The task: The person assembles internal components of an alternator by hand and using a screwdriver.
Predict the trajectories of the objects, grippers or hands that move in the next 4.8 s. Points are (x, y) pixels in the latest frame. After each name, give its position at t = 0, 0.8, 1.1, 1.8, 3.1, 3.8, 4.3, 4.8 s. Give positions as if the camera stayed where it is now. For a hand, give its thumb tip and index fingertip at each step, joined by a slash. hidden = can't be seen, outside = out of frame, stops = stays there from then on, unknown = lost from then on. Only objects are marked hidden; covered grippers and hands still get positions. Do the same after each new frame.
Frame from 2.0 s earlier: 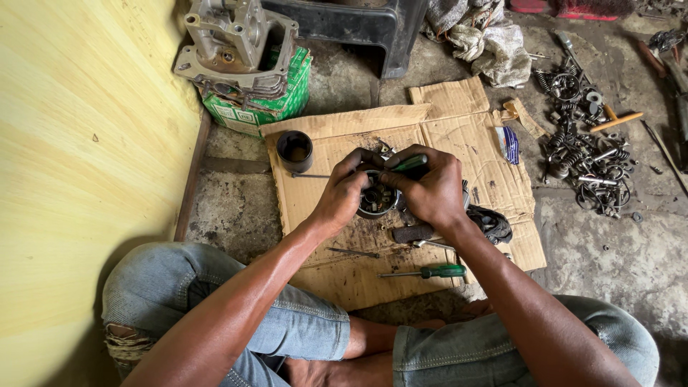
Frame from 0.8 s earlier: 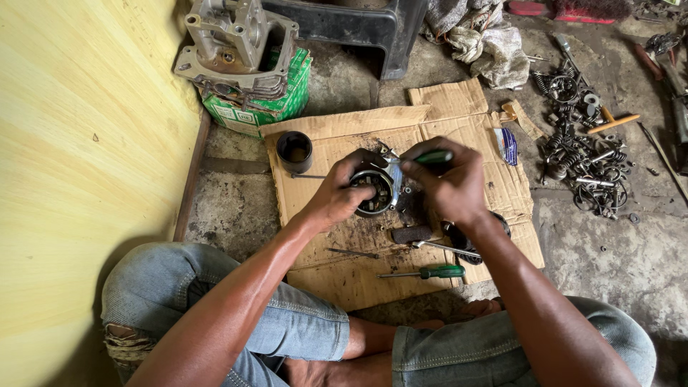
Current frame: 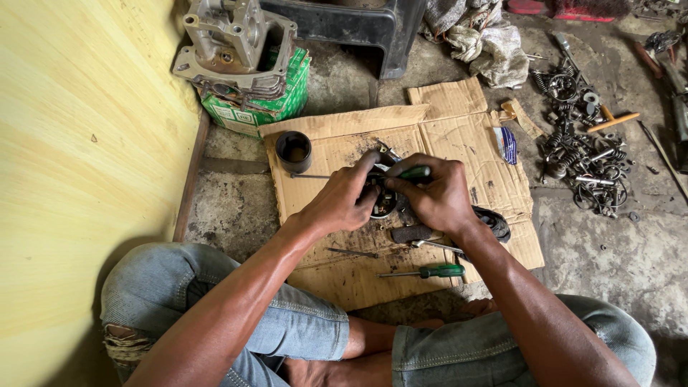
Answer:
round metal motor housing with brush holder: (380, 195) (374, 193) (373, 191) (373, 186) (374, 182) (375, 181) (374, 181) (370, 175)
green-handled screwdriver: (406, 173) (413, 176) (412, 175) (413, 165) (418, 158) (414, 158) (413, 162) (424, 156)
left hand: (373, 193)/(381, 157) (372, 191)/(378, 157) (369, 190)/(384, 163) (370, 182)/(382, 164) (374, 179)/(379, 161) (374, 178)/(379, 158) (374, 178)/(380, 160) (371, 172)/(369, 154)
right hand: (394, 179)/(392, 175) (396, 181)/(397, 175) (400, 180)/(396, 176) (397, 174)/(397, 168) (398, 167)/(402, 160) (395, 168)/(399, 159) (397, 169)/(400, 161) (406, 159)/(408, 153)

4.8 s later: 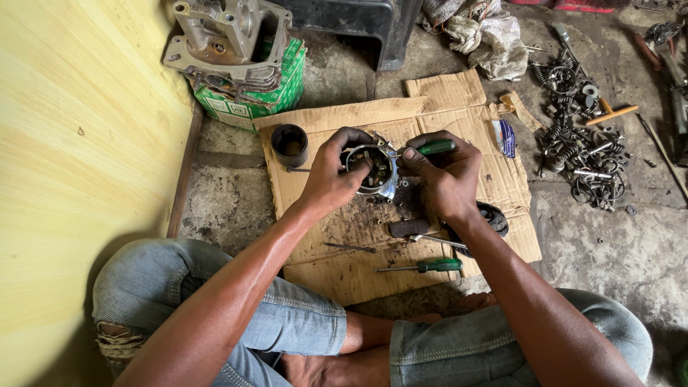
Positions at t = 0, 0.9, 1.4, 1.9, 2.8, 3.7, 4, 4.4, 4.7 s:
round metal motor housing with brush holder: (371, 169) (358, 163) (359, 165) (360, 169) (365, 169) (367, 173) stops
green-handled screwdriver: (426, 149) (402, 183) (383, 199) (383, 202) (407, 157) (390, 172) (387, 172) (387, 173) (377, 176)
left hand: (371, 165)/(370, 148) (366, 186)/(357, 148) (374, 193)/(357, 148) (375, 196)/(357, 151) (380, 196)/(354, 152) (384, 193)/(365, 150) stops
right hand: (407, 152)/(409, 146) (401, 188)/(400, 191) (377, 198)/(382, 195) (379, 200)/(386, 196) (389, 162)/(391, 160) (381, 174)/(384, 159) (379, 172)/(383, 159) (378, 173)/(382, 158) (374, 176)/(381, 162)

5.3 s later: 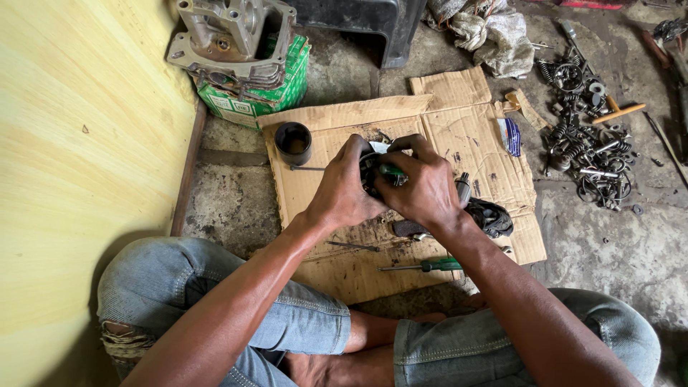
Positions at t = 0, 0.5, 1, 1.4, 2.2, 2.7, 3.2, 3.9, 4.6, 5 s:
round metal motor housing with brush holder: (370, 174) (369, 177) (370, 177) (370, 177) (374, 189) (371, 192) (377, 190) stops
green-handled screwdriver: (390, 171) (391, 172) (395, 180) (386, 172) (396, 162) (406, 157) (423, 160) (410, 186) (418, 189) (419, 176)
left hand: (391, 193)/(368, 152) (391, 199)/(370, 154) (393, 199)/(371, 153) (391, 207)/(375, 151) (363, 187)/(371, 161) (374, 189)/(370, 172) (380, 184)/(370, 167) (374, 186)/(371, 142) (376, 184)/(378, 168) (372, 183)/(368, 169)
right hand: (381, 172)/(385, 158) (384, 178)/(382, 159) (380, 174)/(383, 161) (381, 172)/(385, 159) (379, 168)/(382, 162) (388, 166)/(391, 167) (405, 164)/(400, 159) (402, 178)/(395, 177) (404, 179)/(396, 182) (402, 175)/(402, 169)

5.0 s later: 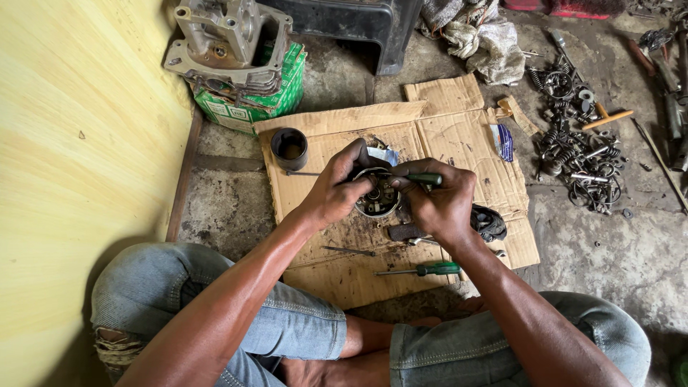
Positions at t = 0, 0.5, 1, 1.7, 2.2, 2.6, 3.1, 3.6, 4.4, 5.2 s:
round metal motor housing with brush holder: (376, 192) (376, 192) (378, 191) (378, 191) (378, 189) (376, 186) (374, 177) (354, 165) (354, 166) (363, 177)
green-handled screwdriver: (416, 178) (419, 172) (419, 168) (417, 167) (416, 166) (415, 168) (425, 160) (455, 147) (383, 194) (401, 170)
left hand: (370, 185)/(365, 172) (373, 181)/(371, 171) (373, 182)/(366, 169) (375, 183)/(367, 171) (371, 180)/(368, 169) (371, 179)/(381, 167) (367, 176)/(380, 155) (368, 196)/(353, 149) (367, 194)/(347, 146) (377, 204)/(354, 153)
right hand: (399, 178)/(399, 172) (401, 175)/(403, 168) (400, 172)/(403, 164) (399, 172)/(401, 165) (396, 171)/(400, 165) (397, 172)/(398, 165) (405, 166)/(409, 157) (443, 155)/(430, 145) (377, 194)/(385, 199) (394, 171)/(392, 167)

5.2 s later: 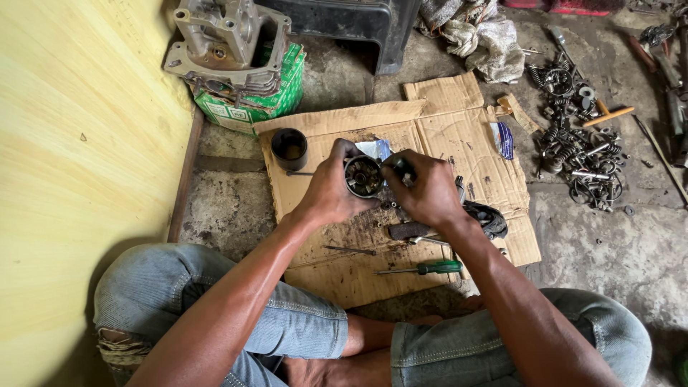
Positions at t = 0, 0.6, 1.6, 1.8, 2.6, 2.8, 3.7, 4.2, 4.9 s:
round metal motor housing with brush holder: (363, 176) (366, 181) (373, 180) (378, 187) (366, 191) stops
green-handled screwdriver: (401, 169) (386, 173) (392, 166) (395, 166) (419, 158) (411, 157) (399, 171) (398, 172) (406, 167)
left hand: (378, 203)/(355, 152) (388, 207)/(368, 158) (372, 205)/(375, 165) (368, 189)/(373, 168) (362, 178)/(364, 156) (362, 179)/(368, 152) (362, 183)/(367, 152) (362, 178)/(373, 164) (359, 178)/(368, 166)
right hand: (394, 170)/(392, 166) (380, 181)/(386, 172) (385, 175)/(383, 181) (392, 178)/(376, 174) (419, 142)/(399, 153) (400, 163)/(391, 160) (393, 176)/(386, 174) (394, 174)/(385, 173) (387, 173)/(390, 166)

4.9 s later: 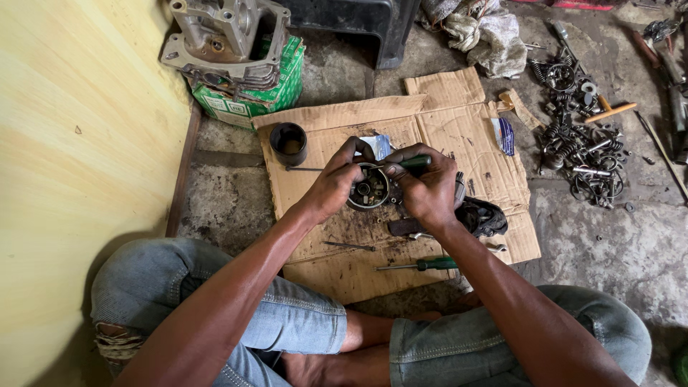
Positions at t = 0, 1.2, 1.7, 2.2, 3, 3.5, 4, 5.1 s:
round metal motor housing with brush holder: (368, 186) (367, 186) (365, 186) (365, 184) (339, 160) (340, 159) (352, 168) (346, 167)
green-handled screwdriver: (406, 162) (402, 161) (402, 162) (407, 159) (418, 183) (411, 195) (447, 182) (379, 147)
left hand: (359, 174)/(368, 162) (358, 172)/(371, 158) (357, 172)/(373, 157) (357, 171)/(375, 162) (337, 174)/(344, 141) (350, 186)/(344, 144) (363, 198)/(356, 145) (355, 196)/(347, 148)
right hand: (387, 168)/(391, 162) (383, 168)/(387, 159) (382, 169)/(385, 161) (389, 162)/(391, 158) (421, 195)/(419, 183) (417, 205)/(420, 194) (431, 192)/(453, 181) (369, 159)/(379, 154)

